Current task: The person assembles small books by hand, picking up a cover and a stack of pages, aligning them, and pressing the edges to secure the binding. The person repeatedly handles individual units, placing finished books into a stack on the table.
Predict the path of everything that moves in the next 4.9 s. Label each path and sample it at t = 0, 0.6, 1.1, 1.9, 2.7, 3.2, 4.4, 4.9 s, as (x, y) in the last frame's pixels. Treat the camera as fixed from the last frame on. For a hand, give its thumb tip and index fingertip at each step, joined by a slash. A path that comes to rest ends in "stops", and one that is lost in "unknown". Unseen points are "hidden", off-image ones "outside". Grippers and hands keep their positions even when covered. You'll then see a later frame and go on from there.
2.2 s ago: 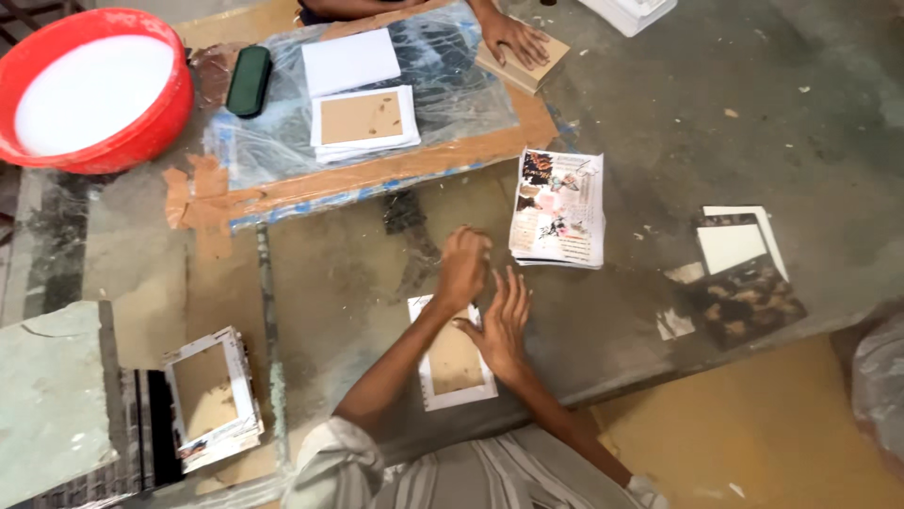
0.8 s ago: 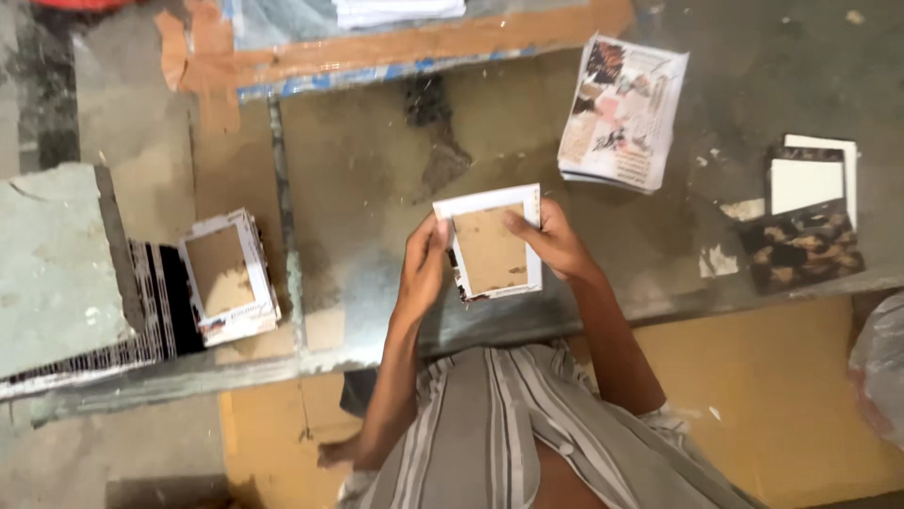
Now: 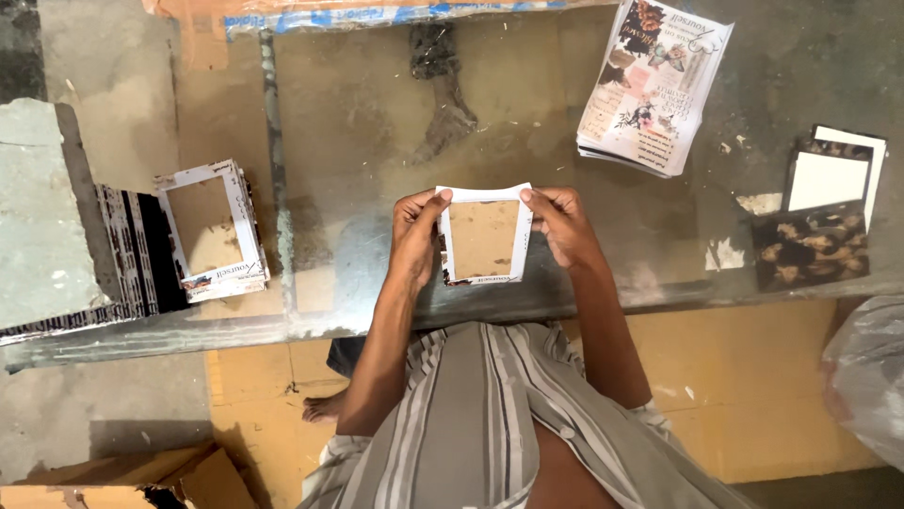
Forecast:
cardboard book cover wrapped in printed paper: (483, 236) (484, 239) (485, 249) (470, 275) (464, 276) (469, 267) (462, 280) (467, 273)
left hand: (447, 193)/(461, 200) (444, 185)/(471, 189) (462, 201)/(474, 202) (448, 237)/(439, 197) (448, 140)/(433, 104) (493, 214)/(513, 178) (534, 235)/(561, 188) (482, 189)/(458, 179)
right hand: (527, 193)/(512, 201) (522, 201)/(512, 199) (520, 201)/(511, 201) (497, 227)/(497, 222) (472, 270)/(468, 236) (472, 257)/(533, 205) (470, 257)/(543, 211) (452, 295)/(515, 218)

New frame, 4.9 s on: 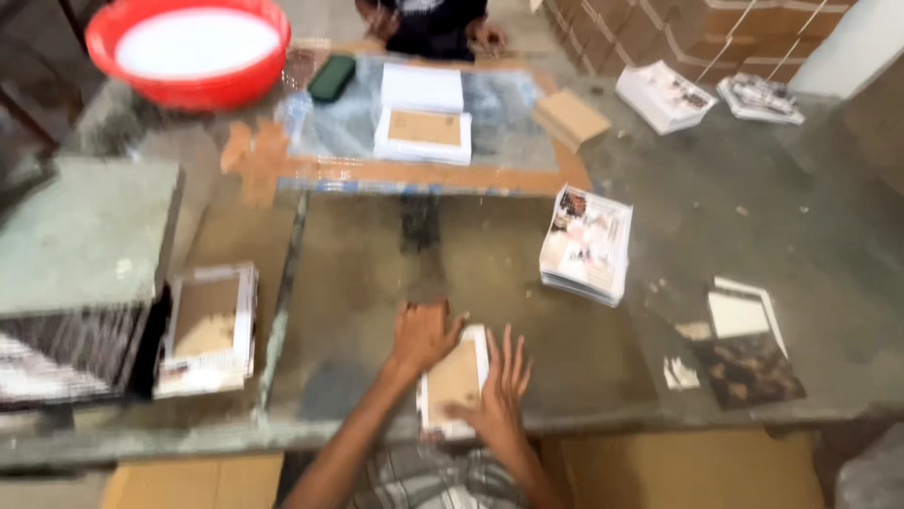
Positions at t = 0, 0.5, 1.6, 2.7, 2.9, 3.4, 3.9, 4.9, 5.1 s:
cardboard book cover wrapped in printed paper: (453, 382) (458, 385) (216, 350) stops
cardboard book cover wrapped in printed paper: (586, 242) (586, 242) (586, 242) (586, 242) (586, 242) (586, 242) (592, 250) (634, 210) (676, 223)
left hand: (465, 317)/(446, 312) (477, 333)/(451, 335) (408, 419)/(433, 358) (429, 413)/(404, 351) (441, 408)/(418, 352) (444, 412)/(416, 354) (409, 404)/(393, 356) (415, 395)/(402, 355) (414, 396)/(401, 356)
right hand: (438, 415)/(493, 337) (448, 409)/(515, 346) (486, 490)/(484, 377) (514, 427)/(560, 381) (527, 410)/(573, 367) (515, 407)/(559, 365) (556, 304)/(580, 265) (637, 243)/(629, 241) (709, 260)/(697, 267)

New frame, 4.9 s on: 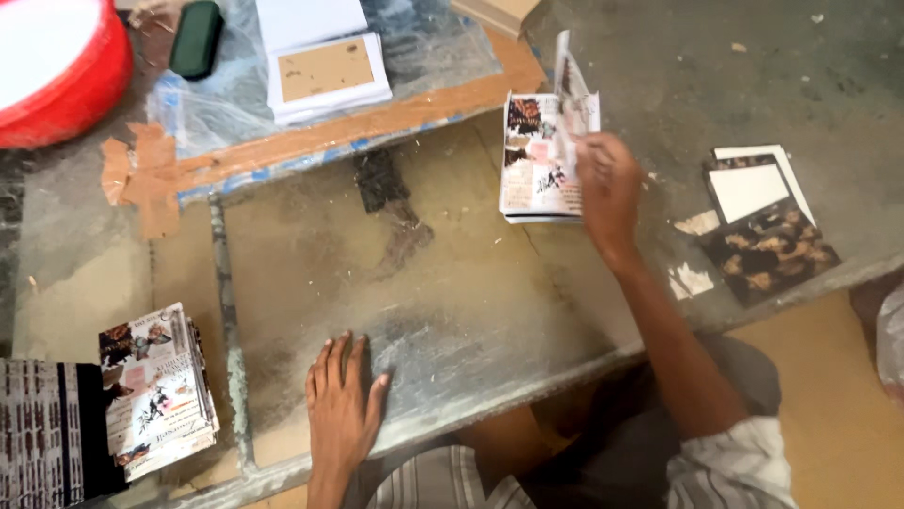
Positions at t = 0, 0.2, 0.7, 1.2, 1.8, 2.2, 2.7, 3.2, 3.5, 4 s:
cardboard book cover wrapped in printed paper: (571, 107) (621, 112) (694, 114) (481, 297) (443, 418) (455, 338) (453, 343) (459, 333) (454, 332) (470, 358)
left hand: (382, 377)/(359, 340) (381, 380)/(357, 342) (373, 373)/(354, 340) (436, 317)/(440, 199) (420, 403)/(445, 383) (421, 331)/(447, 294) (438, 340)/(450, 308) (395, 327)/(383, 312) (444, 291)/(425, 307) (401, 320)/(420, 252)
right hand: (584, 148)/(576, 147) (670, 146)/(658, 158) (771, 132)/(766, 115) (554, 207)/(528, 208) (488, 379)/(472, 358) (494, 293)/(482, 279) (476, 318)/(469, 302) (482, 329)/(514, 275) (452, 367)/(502, 265) (518, 355)/(521, 339)

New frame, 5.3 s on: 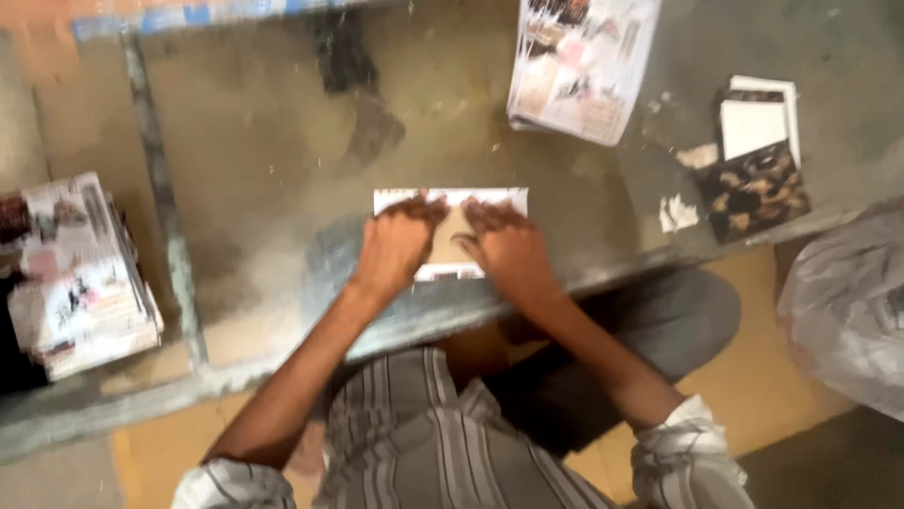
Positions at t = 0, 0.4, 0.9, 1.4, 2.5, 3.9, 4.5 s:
cardboard book cover wrapped in printed paper: (451, 233) (456, 252) (456, 251) (463, 247) (456, 280) (456, 289) (450, 292)
left hand: (428, 228)/(440, 212) (374, 234)/(374, 212) (437, 210)/(413, 198) (428, 219)/(440, 238) (438, 216)/(444, 217) (445, 104)/(445, 102) (524, 176)/(535, 150)
right hand: (459, 240)/(473, 205) (495, 245)/(519, 219) (443, 299)/(438, 267) (508, 233)/(503, 206) (494, 221)/(492, 223) (471, 281)/(474, 241) (460, 280)/(547, 206)

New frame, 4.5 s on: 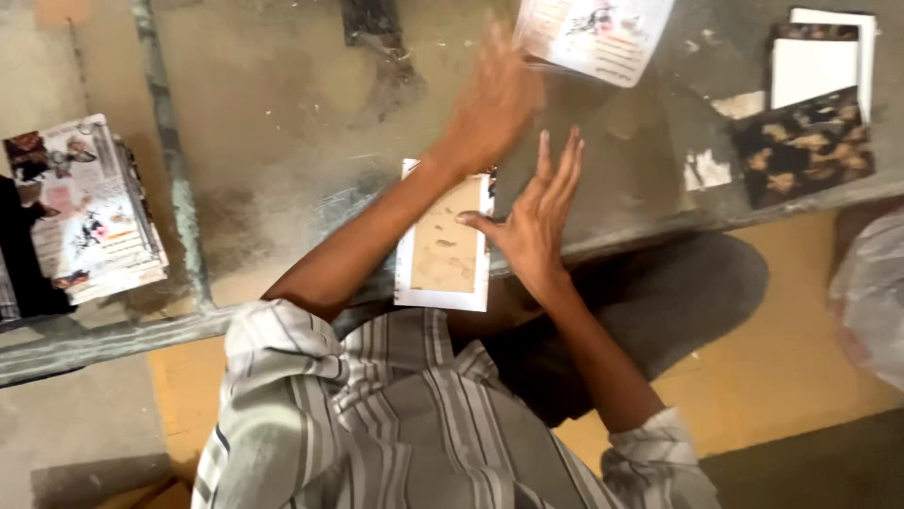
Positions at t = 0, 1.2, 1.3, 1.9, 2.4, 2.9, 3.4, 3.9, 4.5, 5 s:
cardboard book cover wrapped in printed paper: (446, 235) (505, 203) (484, 217) (471, 220) (474, 220) (466, 223) (464, 224) (459, 227) (462, 237) (459, 240)
left hand: (531, 115)/(542, 85) (450, 173)/(433, 199) (445, 152)/(454, 178) (436, 146)/(451, 173) (435, 143)/(451, 180) (426, 144)/(438, 185) (450, 168)/(459, 172) (420, 174)/(436, 163) (451, 226)/(454, 169) (445, 224)/(452, 181)
right hand: (457, 224)/(549, 144) (509, 192)/(520, 163) (489, 204)/(494, 181) (533, 152)/(503, 175) (537, 151)/(508, 171) (519, 161)/(502, 172) (504, 171)/(497, 173) (490, 187)/(495, 162) (480, 196)/(487, 176) (463, 238)/(467, 179)

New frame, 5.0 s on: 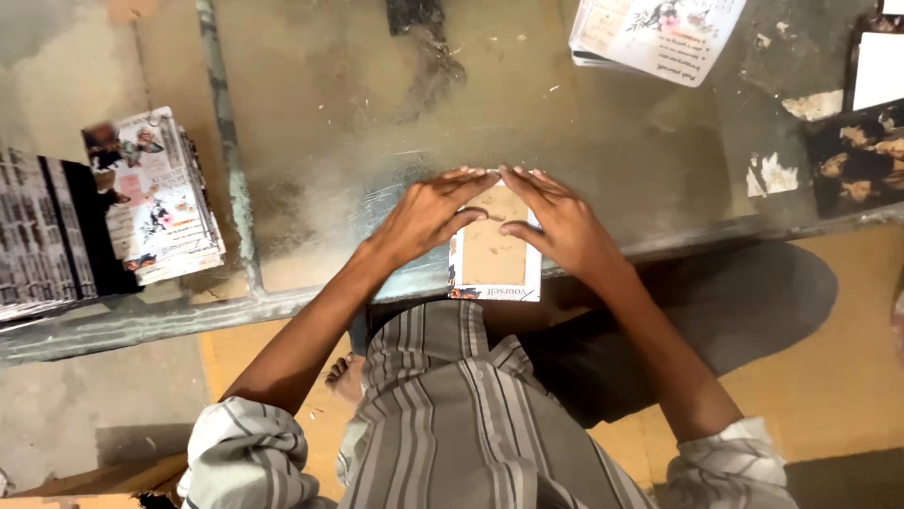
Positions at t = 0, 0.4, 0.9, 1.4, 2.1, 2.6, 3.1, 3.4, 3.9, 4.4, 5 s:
cardboard book cover wrapped in printed paper: (496, 235) (492, 225) (486, 225) (471, 263) (464, 234) (493, 166) (498, 160) (491, 161) (543, 123) outside outside
left hand: (482, 218)/(491, 174) (424, 25)/(439, 34) (546, 74)/(571, 29) (520, 101)/(522, 78) (492, 175)/(482, 162) (441, 97)/(457, 123) (419, 123)/(414, 101) (392, 119)/(396, 110) (510, 252)/(464, 170) (277, 2)/outside outside
right hand: (501, 232)/(506, 171) (499, 221)/(504, 172) (488, 214)/(583, 127) (472, 262)/(538, 153) (471, 250)/(545, 147) (536, 202)/(533, 177) (530, 202)/(532, 190) (533, 203)/(536, 190) (544, 194)/(528, 185) (555, 171)/(530, 156) (538, 184)/(510, 175)

